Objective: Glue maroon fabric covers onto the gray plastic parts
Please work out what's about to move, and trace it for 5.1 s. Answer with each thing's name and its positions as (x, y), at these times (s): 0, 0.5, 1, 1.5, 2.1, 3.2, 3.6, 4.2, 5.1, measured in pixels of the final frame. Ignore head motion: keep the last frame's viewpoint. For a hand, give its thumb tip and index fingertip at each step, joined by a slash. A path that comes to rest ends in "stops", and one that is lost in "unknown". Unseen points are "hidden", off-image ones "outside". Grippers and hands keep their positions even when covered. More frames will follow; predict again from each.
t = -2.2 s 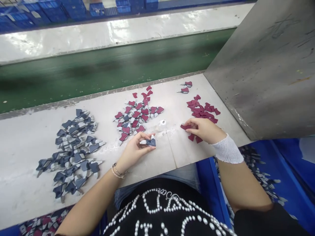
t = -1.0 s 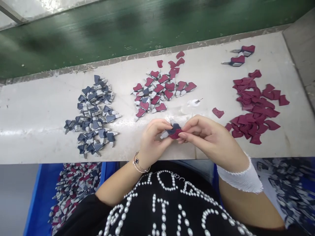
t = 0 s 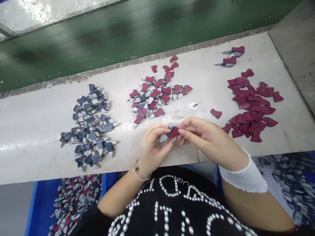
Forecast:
gray plastic part: (170, 132) (170, 133) (170, 135) (171, 142) (174, 146) (176, 146) (178, 146) (173, 142) (177, 152)
maroon fabric cover: (173, 133) (173, 133) (172, 135) (174, 144) (177, 150) (177, 151) (179, 151) (175, 145) hidden
left hand: (174, 139)/(171, 130) (173, 138)/(170, 131) (174, 141)/(172, 133) (179, 149)/(175, 143) (181, 155)/(175, 147) (181, 156)/(177, 149) (183, 156)/(178, 149) (178, 153)/(172, 144) (183, 162)/(175, 158)
right hand: (177, 129)/(180, 133) (178, 128)/(180, 134) (177, 133)/(182, 134) (176, 137)/(176, 145) (179, 143)/(180, 150) (180, 145)/(179, 151) (182, 144)/(180, 151) (180, 146)/(170, 138) (182, 157)/(173, 153)

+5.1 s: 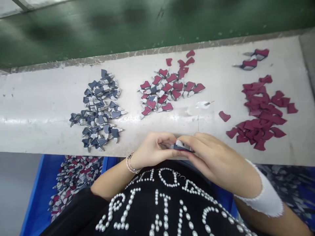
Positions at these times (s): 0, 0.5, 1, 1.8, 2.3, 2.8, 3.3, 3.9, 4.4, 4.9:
gray plastic part: (180, 146) (175, 147) (162, 123) (153, 86) stops
translucent glue bottle: (198, 108) (198, 108) (191, 115) (201, 111) (245, 124) (219, 116) (215, 129) (208, 130) (210, 132) (211, 137)
gray plastic part: hidden hidden hidden hidden (151, 100) (170, 122) (173, 125) stops
left hand: (186, 156)/(178, 151) (182, 157)/(168, 155) (168, 119)/(157, 124) (117, 97)/(118, 95) (158, 109)/(152, 91) (179, 132)/(173, 118) (178, 134)/(177, 122) (179, 135)/(177, 123) stops
right hand: (186, 151)/(177, 146) (180, 148)/(174, 149) (193, 133)/(192, 118) (201, 109)/(196, 103) (235, 130)/(227, 115) (211, 120)/(197, 107) (183, 127)/(192, 117) (178, 125)/(187, 117) (177, 127)/(186, 120) (178, 130)/(187, 123)

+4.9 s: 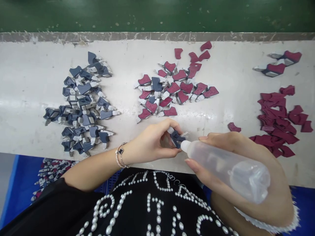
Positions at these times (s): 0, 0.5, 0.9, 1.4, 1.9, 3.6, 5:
translucent glue bottle: (228, 168) (234, 169) (240, 163) (228, 158) (280, 156) (198, 121) (198, 121)
gray plastic part: (177, 138) (175, 135) (175, 136) (176, 141) (174, 132) hidden (185, 160)
maroon fabric cover: hidden hidden hidden hidden hidden (257, 110) (189, 159)
left hand: (183, 154)/(180, 135) (178, 148)/(177, 131) (178, 149)/(178, 133) (179, 153)/(179, 138) (180, 143)/(177, 128) unknown
right hand: (188, 157)/(201, 149) (196, 158)/(210, 153) (198, 152)/(214, 149) (187, 149)/(205, 149) (247, 153)/(235, 129) (251, 105)/(255, 97) (205, 171)/(204, 169)

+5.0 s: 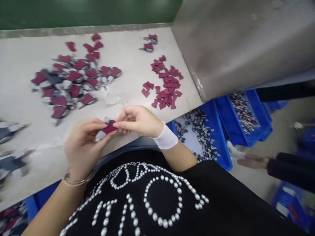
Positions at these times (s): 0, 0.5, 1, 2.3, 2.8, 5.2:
translucent glue bottle: (112, 97) (112, 97) (112, 97) (112, 97) (112, 97) (111, 113)
gray plastic part: (106, 129) (106, 133) (104, 136) (107, 145) (108, 140) hidden
maroon fabric cover: (110, 127) (110, 131) (108, 137) hidden hidden hidden
left hand: (119, 134)/(109, 126) (114, 136)/(107, 130) (115, 143)/(106, 136) (115, 149)/(111, 147) (114, 147)/(116, 137) unknown
right hand: (113, 126)/(120, 127) (108, 132)/(116, 132) (105, 135)/(115, 133) (119, 143)/(96, 144) (119, 139)/(95, 139) (104, 108)/(101, 107)

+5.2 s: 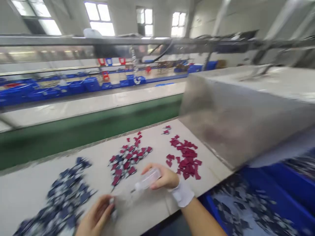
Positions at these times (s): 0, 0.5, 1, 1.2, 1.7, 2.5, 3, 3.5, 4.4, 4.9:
translucent glue bottle: (148, 180) (149, 181) (149, 182) (150, 183) (157, 180) (154, 187) (154, 192) (155, 192) hidden hidden
gray plastic part: hidden (135, 195) (126, 215) (127, 207) (140, 203) (144, 209) stops

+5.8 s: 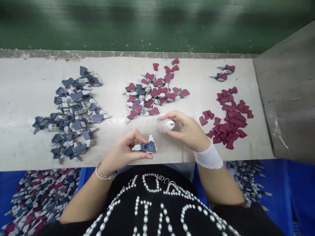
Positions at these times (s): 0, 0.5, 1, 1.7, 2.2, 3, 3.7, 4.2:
gray plastic part: (148, 146) (151, 147) (161, 152) (164, 154) (162, 156) (161, 163) (169, 177) (169, 179)
maroon fabric cover: hidden (212, 115) (177, 163) (168, 154) (166, 156) (164, 167) (168, 186) (168, 187)
left hand: (153, 159)/(143, 146) (155, 155)/(150, 146) (167, 159)/(160, 151) (172, 162)/(166, 155) (169, 164)/(164, 157) (168, 177)/(163, 167) (170, 196)/(167, 188) (171, 202)/(166, 188)
right hand: (163, 132)/(161, 119) (210, 114)/(214, 116) (184, 160)/(178, 161) (173, 153)/(176, 157) (172, 155)/(168, 153) (168, 160)/(166, 164) (174, 178)/(172, 185) (174, 181)/(169, 185)

